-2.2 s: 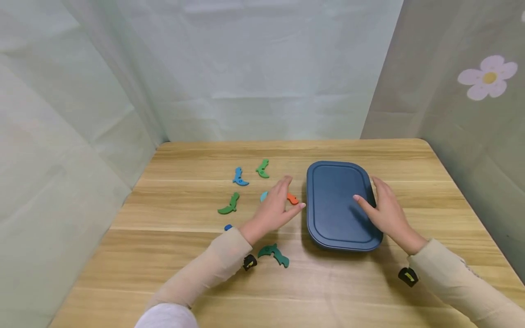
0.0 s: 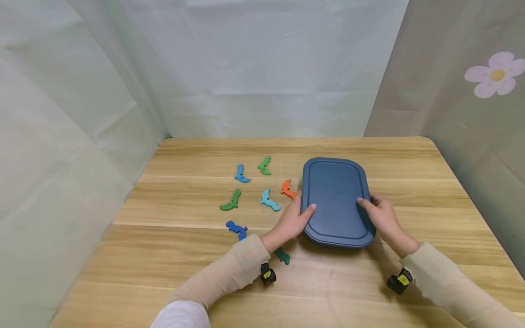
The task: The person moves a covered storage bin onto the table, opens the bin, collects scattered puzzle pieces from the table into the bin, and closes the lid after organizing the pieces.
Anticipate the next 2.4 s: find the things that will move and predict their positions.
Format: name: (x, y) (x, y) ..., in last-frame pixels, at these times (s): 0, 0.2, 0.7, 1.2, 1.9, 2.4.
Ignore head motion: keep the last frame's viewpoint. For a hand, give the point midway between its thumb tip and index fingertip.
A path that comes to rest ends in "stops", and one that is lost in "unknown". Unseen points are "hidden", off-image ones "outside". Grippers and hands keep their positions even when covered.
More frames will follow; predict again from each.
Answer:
dark blue bin lid: (337, 201) (336, 201) (335, 200) (333, 198) (330, 198) (329, 189)
left hand: (299, 197) (298, 196) (296, 197) (294, 197) (292, 195) (290, 188)
right hand: (353, 194) (352, 195) (350, 194) (349, 191) (345, 189) (349, 181)

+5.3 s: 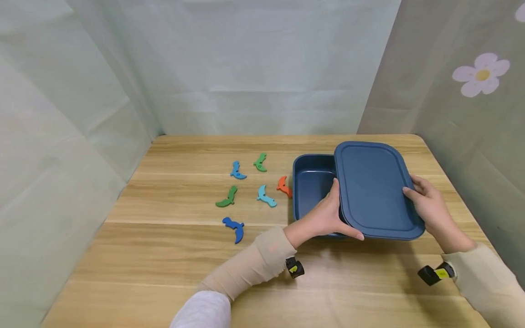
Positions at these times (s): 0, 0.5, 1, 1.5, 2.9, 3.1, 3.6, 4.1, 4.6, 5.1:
dark blue bin lid: (377, 189) (386, 190) (394, 193) (396, 198) (402, 208) (402, 208) (399, 211) (402, 212) (408, 215) (421, 218)
left hand: (342, 202) (351, 205) (359, 211) (364, 217) (370, 228) unknown
right hand: (399, 180) (407, 185) (415, 190) (417, 195) (425, 207) (424, 207) (419, 209) (422, 210) (429, 212) (443, 216)

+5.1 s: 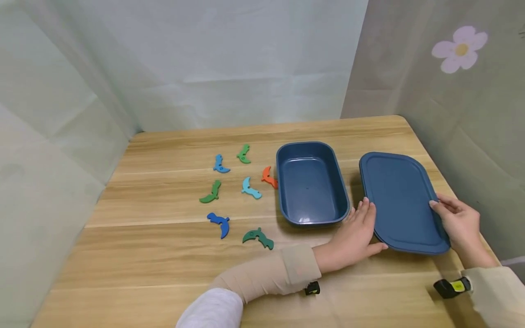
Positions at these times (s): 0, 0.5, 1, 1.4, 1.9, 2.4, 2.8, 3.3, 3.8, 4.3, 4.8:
dark blue bin lid: (403, 201) (398, 207) (388, 208) (385, 207) stops
left hand: (373, 225) (368, 228) (359, 228) (356, 226) (357, 224) (357, 224) (357, 227) (367, 233) (365, 231) (350, 210) unknown
right hand: (424, 198) (418, 200) (410, 199) (406, 198) (403, 198) (405, 200) (403, 196) (393, 190) (380, 188) (364, 189) unknown

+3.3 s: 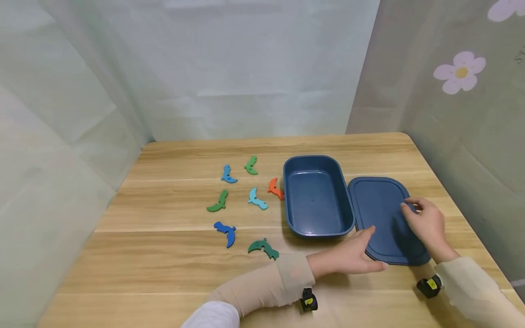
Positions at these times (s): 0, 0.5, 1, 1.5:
left hand: (372, 245) (371, 242) (356, 221) unknown
right hand: (398, 203) (385, 201) (369, 201) unknown

